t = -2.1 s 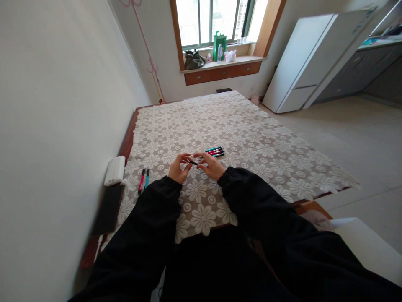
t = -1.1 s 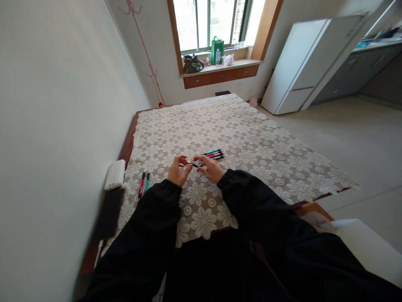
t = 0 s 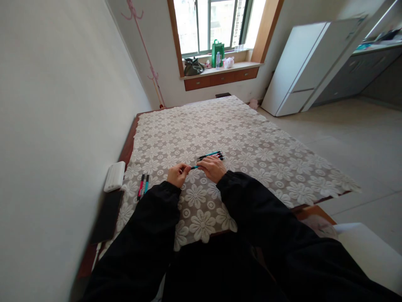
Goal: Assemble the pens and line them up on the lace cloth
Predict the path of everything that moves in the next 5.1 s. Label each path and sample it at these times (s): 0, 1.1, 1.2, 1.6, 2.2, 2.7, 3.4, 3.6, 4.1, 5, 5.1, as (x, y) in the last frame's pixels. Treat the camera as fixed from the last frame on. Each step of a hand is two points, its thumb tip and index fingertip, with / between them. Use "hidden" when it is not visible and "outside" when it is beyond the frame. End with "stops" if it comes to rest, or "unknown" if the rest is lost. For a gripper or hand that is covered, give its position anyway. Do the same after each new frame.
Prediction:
teal and black pen: (196, 167) (211, 165) stops
teal and black pen: (146, 184) (146, 184) (146, 184) (148, 182) (195, 161) (200, 164) (199, 171) stops
left hand: (190, 166)/(188, 171) (147, 177)/(146, 178) (142, 185)/(140, 187) (152, 187)/(146, 190) (196, 165)/(195, 166) (195, 169)/(193, 161) (198, 172)/(197, 171) (197, 172)/(196, 175) (195, 169)/(193, 177) (196, 171)/(195, 171) (197, 172)/(196, 169)
right hand: (197, 167)/(196, 167) (211, 163)/(210, 162) (210, 163)/(209, 162) (207, 160)/(207, 161) (199, 164)/(199, 164) (202, 166)/(200, 168) (203, 171)/(204, 173) (202, 173)/(203, 174) (199, 172)/(199, 172) stops

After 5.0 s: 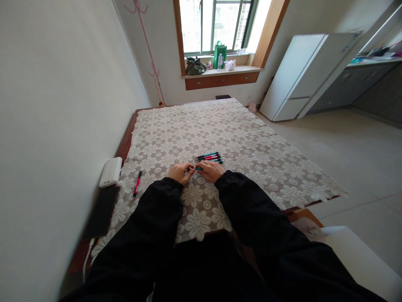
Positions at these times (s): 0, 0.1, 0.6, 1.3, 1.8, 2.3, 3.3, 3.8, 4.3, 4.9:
teal and black pen: (198, 169) (198, 169) (198, 168) (198, 167) (204, 167) (205, 166) (206, 170) stops
left hand: (194, 170)/(193, 170) (194, 171)/(194, 168) (193, 168)/(191, 175) (190, 168)/(192, 169) (187, 168)/(192, 166) (182, 166)/(186, 164) (186, 168)/(188, 166) (187, 169)/(189, 166) (190, 170)/(193, 167) (183, 168)/(185, 165)
right hand: (197, 171)/(196, 168) (197, 170)/(195, 169) (199, 171)/(196, 168) (199, 169)/(196, 168) (201, 169)/(200, 166) (203, 169)/(201, 167) (201, 172)/(199, 171) (205, 170)/(203, 170) (201, 166)/(200, 167) (207, 162)/(205, 164)

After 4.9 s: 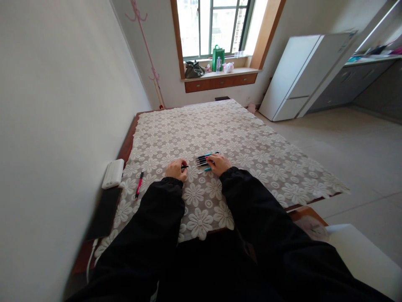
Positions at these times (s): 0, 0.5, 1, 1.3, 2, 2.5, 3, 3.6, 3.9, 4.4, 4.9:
left hand: (184, 169)/(186, 166) (192, 171)/(191, 171) (192, 173)/(192, 172) (191, 173)/(192, 172) (187, 173)/(188, 172) (188, 172)/(189, 171) (188, 172)/(189, 171) (185, 171)/(188, 169) stops
right hand: (208, 162)/(206, 164) (206, 165)/(205, 167) (207, 169)/(205, 169) (206, 171)/(203, 170) (208, 170)/(206, 169) (205, 173)/(203, 173) (205, 175)/(204, 173) (208, 164)/(204, 165) stops

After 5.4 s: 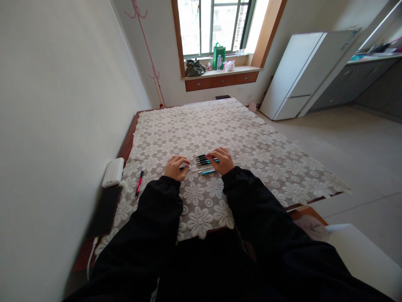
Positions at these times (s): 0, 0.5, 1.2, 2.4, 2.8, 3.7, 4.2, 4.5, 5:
teal and black pen: (209, 173) (209, 173) (209, 173) (207, 171) (207, 171) (201, 169) (193, 165) stops
thin white pen refill: (202, 170) (202, 170) (202, 170) hidden hidden hidden (199, 163) stops
left hand: (187, 166)/(189, 164) (180, 158)/(182, 174) (191, 165)/(191, 165) (201, 173)/(200, 172) (200, 172)/(201, 171) (200, 168)/(197, 163) (193, 163)/(193, 160) stops
right hand: (208, 157)/(206, 158) (211, 155)/(212, 168) (205, 164)/(202, 167) (205, 172)/(205, 171) (205, 173)/(205, 171) (199, 165)/(197, 165) (199, 166)/(195, 166) (201, 167)/(197, 166) (202, 167)/(200, 167)

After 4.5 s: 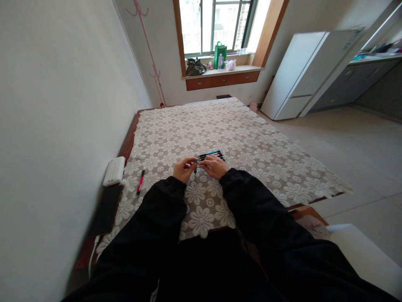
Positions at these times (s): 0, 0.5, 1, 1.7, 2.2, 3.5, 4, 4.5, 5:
right hand: (202, 166)/(198, 166) (202, 167)/(200, 166) (203, 168)/(201, 167) (204, 168)/(203, 169) (208, 165)/(206, 166) (204, 160)/(204, 157) (204, 159)/(205, 159) (203, 159)/(204, 161) (200, 160)/(202, 162)

